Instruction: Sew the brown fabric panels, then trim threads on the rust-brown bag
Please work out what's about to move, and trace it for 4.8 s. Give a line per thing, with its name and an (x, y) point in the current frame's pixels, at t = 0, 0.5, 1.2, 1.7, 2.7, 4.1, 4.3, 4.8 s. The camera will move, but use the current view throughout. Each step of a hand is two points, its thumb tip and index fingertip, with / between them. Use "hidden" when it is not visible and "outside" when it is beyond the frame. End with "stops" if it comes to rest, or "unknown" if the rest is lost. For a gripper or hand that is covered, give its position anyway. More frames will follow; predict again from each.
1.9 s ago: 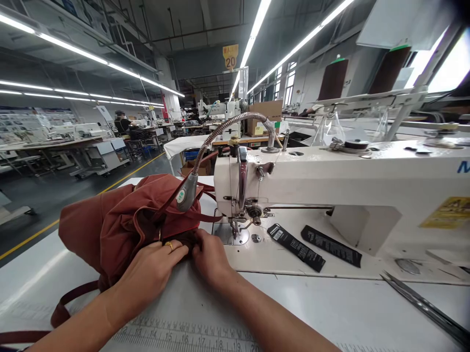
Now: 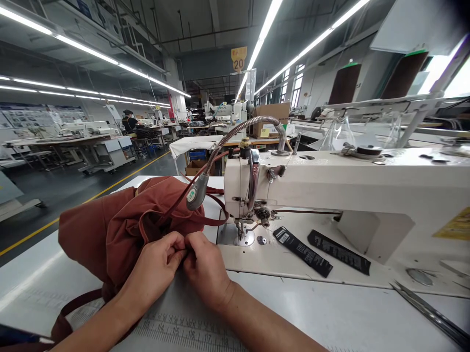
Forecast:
rust-brown fabric bag with straps: (131, 228) (131, 227) (126, 231) (128, 232) (129, 233) (127, 230) (124, 235) (118, 241)
left hand: (183, 251)/(186, 251) (177, 251)/(185, 252) (180, 253)/(181, 250) (185, 251)/(189, 247) (185, 253)/(186, 254) (172, 236)/(170, 242) (177, 244)/(177, 249) (183, 245)/(182, 247)
right hand: (196, 255)/(185, 248) (191, 261)/(195, 255) (199, 255)/(196, 253) (204, 256)/(197, 238) (190, 261)/(182, 255) (193, 249)/(193, 254) (190, 250)/(190, 249) (189, 255)/(192, 257)

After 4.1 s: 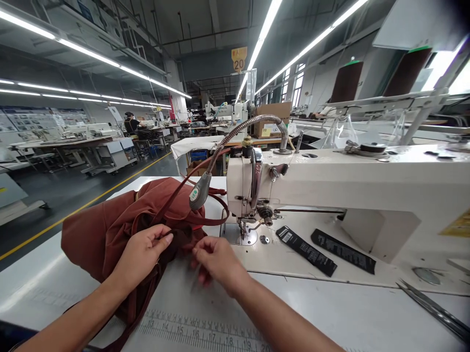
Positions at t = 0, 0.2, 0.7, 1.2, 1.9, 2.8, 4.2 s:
rust-brown fabric bag with straps: (130, 229) (128, 234) (122, 240) (124, 238) (124, 237) (123, 238) (119, 243)
left hand: (174, 235)/(173, 241) (180, 243)/(179, 248) (185, 244)/(184, 246) (186, 244)/(185, 243) (186, 244)/(184, 241) (189, 249)/(187, 251) (183, 266)/(185, 281)
right hand: (195, 247)/(196, 253) (193, 249)/(193, 248) (192, 254)/(195, 256) (193, 254)/(195, 252) (202, 249)/(203, 247) (204, 244)/(199, 247) (193, 248)/(188, 252)

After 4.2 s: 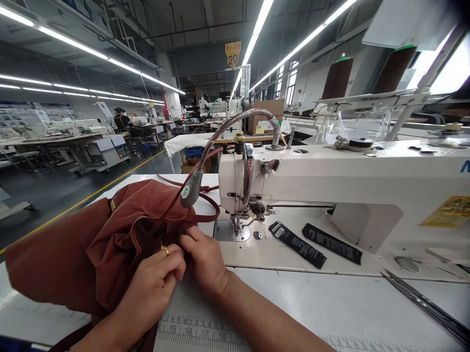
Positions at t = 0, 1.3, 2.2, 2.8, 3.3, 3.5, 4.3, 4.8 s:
rust-brown fabric bag with straps: (107, 243) (100, 242) (105, 233) (104, 237) (108, 236) (107, 236) (111, 236) (114, 232)
left hand: (176, 264)/(177, 279) (165, 261)/(162, 264) (149, 260)/(162, 261) (161, 255)/(166, 248) (146, 253)/(161, 249) (161, 260)/(170, 244) (169, 244)/(173, 242) (168, 243)/(181, 232)
right hand: (186, 246)/(181, 250) (173, 269)/(170, 264) (178, 262)/(168, 267) (180, 249)/(177, 256) (179, 257)/(169, 269) (178, 253)/(171, 264) (177, 253)/(177, 252) (184, 250)/(181, 247)

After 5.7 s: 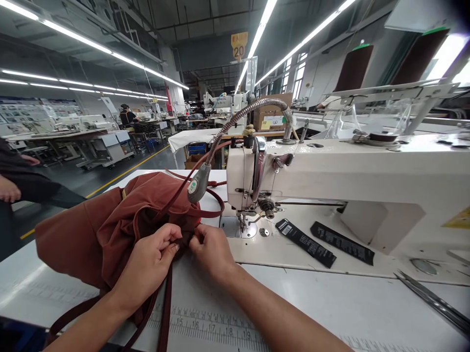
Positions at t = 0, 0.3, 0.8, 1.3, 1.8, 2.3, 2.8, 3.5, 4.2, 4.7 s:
left hand: (178, 243)/(182, 239) (185, 245)/(187, 239) (185, 253)/(192, 250) (181, 240)/(184, 232) (186, 246)/(192, 241) (189, 238)/(192, 233) (185, 246)/(193, 234) (184, 238)/(191, 240) (185, 238)/(184, 246) (178, 247)/(184, 236)
right hand: (195, 241)/(198, 244) (195, 243)/(195, 246) (194, 245)/(192, 248) (190, 241)/(192, 249) (192, 245)/(189, 249) (188, 250)/(184, 253) (192, 247)/(188, 247) (196, 244)/(191, 245) (192, 249)/(187, 249) (192, 250)/(188, 250)

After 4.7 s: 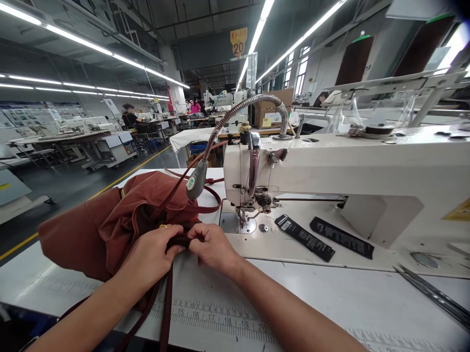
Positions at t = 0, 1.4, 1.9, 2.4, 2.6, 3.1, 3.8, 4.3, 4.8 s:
rust-brown fabric bag with straps: (120, 226) (121, 227) (121, 227) (122, 227) (121, 227) (120, 227) (121, 230) (118, 228) (99, 225)
left hand: (178, 243)/(184, 232) (179, 235)/(181, 229) (179, 235)/(182, 229) (181, 237)/(185, 231) (180, 236)/(183, 229) (179, 237)/(182, 231) (180, 249)/(187, 237) (180, 239)/(175, 236) (128, 228)/(121, 223)
right hand: (192, 245)/(188, 245) (182, 249)/(186, 252) (186, 244)/(184, 250) (187, 248)/(187, 251) (192, 239)/(190, 243) (187, 239)/(190, 243) (196, 244)/(192, 246) (192, 244)/(188, 246) (171, 253)/(155, 225)

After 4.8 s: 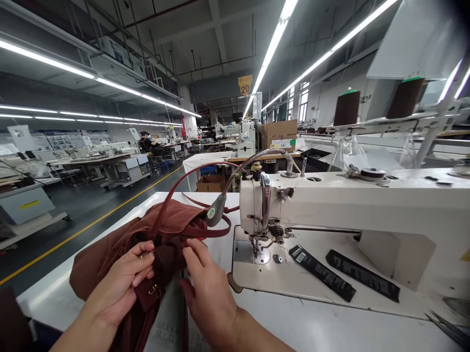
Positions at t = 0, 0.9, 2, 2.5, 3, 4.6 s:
rust-brown fabric bag with straps: (137, 249) (139, 259) (146, 252) (145, 257) (141, 254) (141, 255)
left hand: (160, 253)/(151, 247) (199, 261)/(194, 257) (197, 269)/(198, 273) (193, 274)/(194, 280) (176, 266)/(179, 253) (137, 287)/(141, 282)
right hand: (192, 280)/(180, 251) (200, 280)/(200, 275) (215, 279)/(213, 275) (215, 284)/(213, 279) (213, 285)/(208, 284) (202, 271)/(188, 270)

